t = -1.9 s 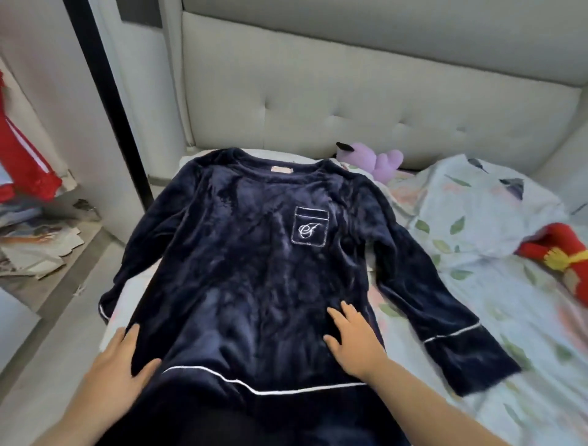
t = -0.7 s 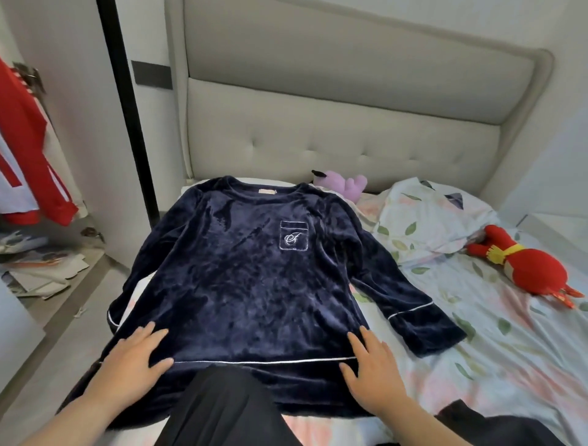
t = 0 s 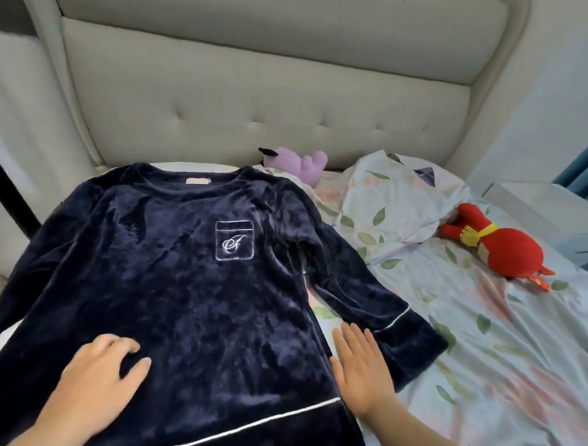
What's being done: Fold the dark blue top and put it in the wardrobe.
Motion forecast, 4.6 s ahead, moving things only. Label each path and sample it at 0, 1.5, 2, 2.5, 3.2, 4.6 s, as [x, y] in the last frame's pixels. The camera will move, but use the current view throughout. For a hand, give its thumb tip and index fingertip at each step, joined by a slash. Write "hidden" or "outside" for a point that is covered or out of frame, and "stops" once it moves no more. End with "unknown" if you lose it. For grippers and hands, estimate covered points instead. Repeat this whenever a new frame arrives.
dark blue velvet top: [184, 308] [232, 296] [199, 284] [211, 291] [198, 294] [200, 301]
left hand: [152, 364]/[142, 360] [282, 138]/[298, 138] [73, 136]/[128, 141] [157, 206]/[105, 218] [65, 195]/[86, 213] [122, 241]/[119, 215]
right hand: [333, 359]/[337, 348] [332, 357]/[333, 344] [270, 237]/[267, 206] [256, 190]/[255, 168] [227, 207]/[234, 189] [197, 232]/[209, 203]

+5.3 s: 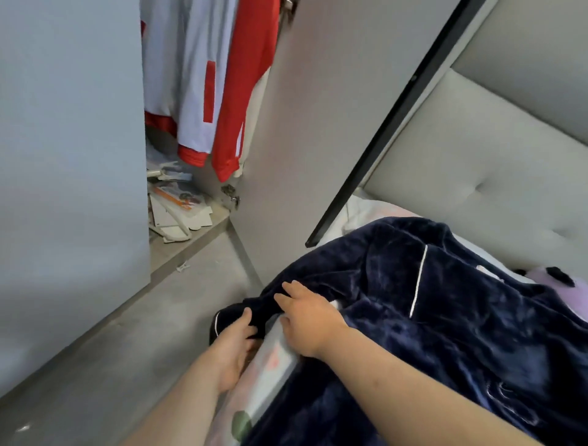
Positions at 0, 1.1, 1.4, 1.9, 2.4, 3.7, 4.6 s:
dark blue velvet top: [413, 359] [420, 313] [402, 339] [414, 358] [437, 366] [442, 372] [439, 366]
left hand: [251, 309]/[261, 331] [287, 242]/[288, 220] [324, 287]/[330, 240] [332, 306]/[341, 274] [340, 258]/[338, 239] [405, 292]/[402, 252] [401, 251]/[405, 202]
right hand: [285, 313]/[278, 286] [240, 232]/[273, 178] [351, 218]/[341, 214] [479, 273]/[455, 281] [517, 280]/[509, 273] [561, 353]/[577, 348] [579, 360]/outside

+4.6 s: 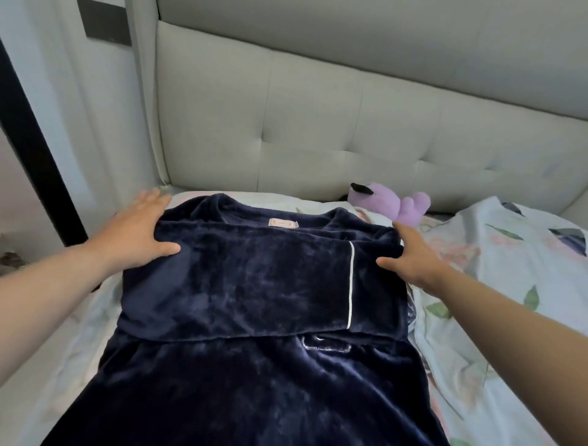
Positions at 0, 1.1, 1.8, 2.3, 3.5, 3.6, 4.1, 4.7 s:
dark blue velvet top: [262, 345] [267, 410] outside outside outside outside outside outside
left hand: [180, 247]/[164, 191] [116, 275]/[112, 274] outside outside [119, 406]/[104, 403] [120, 414]/[109, 412] outside [155, 334]/[152, 340]
right hand: [377, 262]/[391, 227] [417, 279]/[420, 265] outside outside [407, 397]/[414, 413] [407, 410]/[411, 418] outside [397, 325]/[383, 340]

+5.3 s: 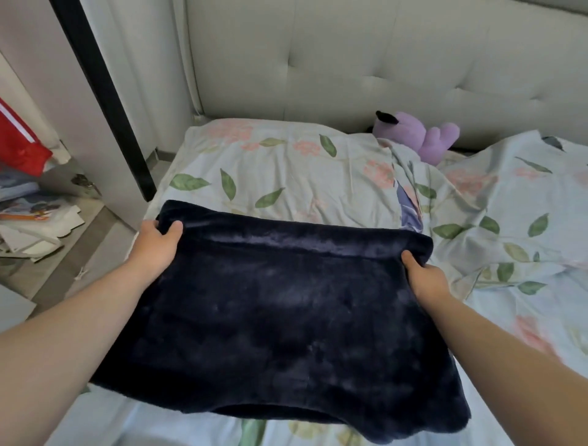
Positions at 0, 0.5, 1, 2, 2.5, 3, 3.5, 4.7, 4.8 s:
dark blue velvet top: [289, 317] [284, 320] [284, 320] [317, 348] [232, 361] [212, 358] [187, 333] [199, 320] [199, 320]
left hand: [182, 220]/[170, 226] [228, 338]/[220, 269] [235, 342]/[221, 268] [361, 328]/[339, 295] [223, 277]/[267, 292] [232, 332]/[244, 292] [143, 265]/[145, 227] [206, 303]/[197, 248] [207, 302]/[199, 249]
right hand: [405, 251]/[404, 276] [364, 323]/[385, 287] [364, 318]/[383, 282] [503, 389]/[474, 322] [251, 289]/[297, 227] [316, 340]/[301, 322] [219, 324]/[238, 276] [215, 257]/[227, 214] [217, 258]/[232, 221]

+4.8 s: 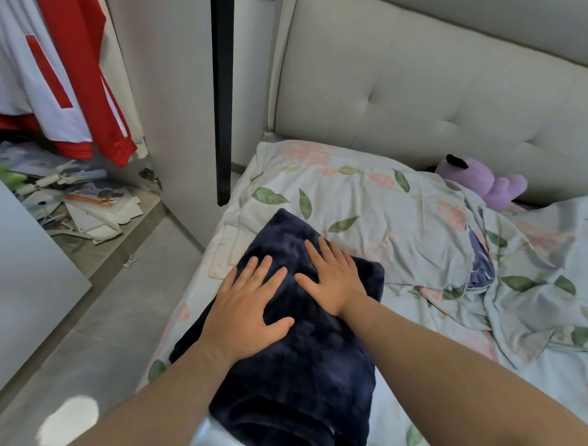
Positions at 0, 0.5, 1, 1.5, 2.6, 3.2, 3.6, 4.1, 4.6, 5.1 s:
dark blue velvet top: [292, 331] [292, 331] [292, 331] [286, 335] [166, 424] [112, 291] outside hidden hidden hidden
left hand: [290, 315]/[284, 262] [289, 309]/[280, 257] [278, 285]/[252, 247] [276, 275]/[254, 279] [107, 392]/[126, 347] [71, 271]/[80, 266] outside unknown
right hand: [297, 273]/[307, 239] [313, 304]/[337, 278] [299, 337]/[336, 300] [303, 336]/[336, 301] [256, 353]/[267, 325] [192, 281]/[200, 268] [116, 130]/[141, 135] unknown

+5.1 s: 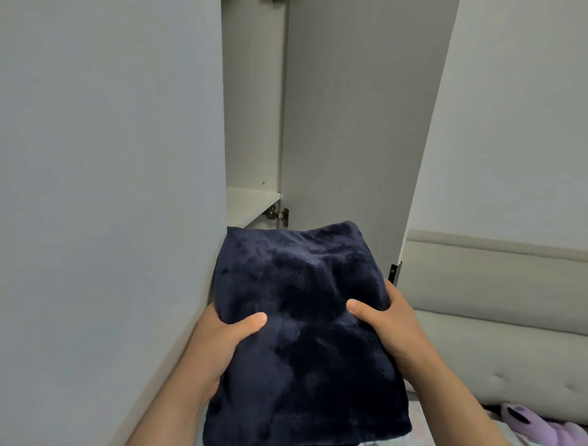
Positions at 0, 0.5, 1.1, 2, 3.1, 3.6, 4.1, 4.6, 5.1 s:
dark blue velvet top: [303, 336] [300, 214] [243, 185] [253, 177] [213, 179] [191, 176] [169, 171] [161, 171] [162, 169]
left hand: [265, 317]/[259, 290] [286, 203]/[266, 186] [221, 161]/[203, 167] [293, 212]/[274, 165] [206, 156]/[163, 159] [181, 157]/[141, 161] [155, 159]/[118, 161] [149, 160]/[112, 162] [155, 174]/[116, 182]
right hand: [346, 304]/[355, 274] [333, 196]/[341, 171] [245, 150]/[243, 150] [273, 179]/[265, 161] [228, 159]/[232, 164] [207, 159]/[215, 159] [187, 160]/[194, 160] [181, 162]/[187, 160] [188, 171]/[196, 165]

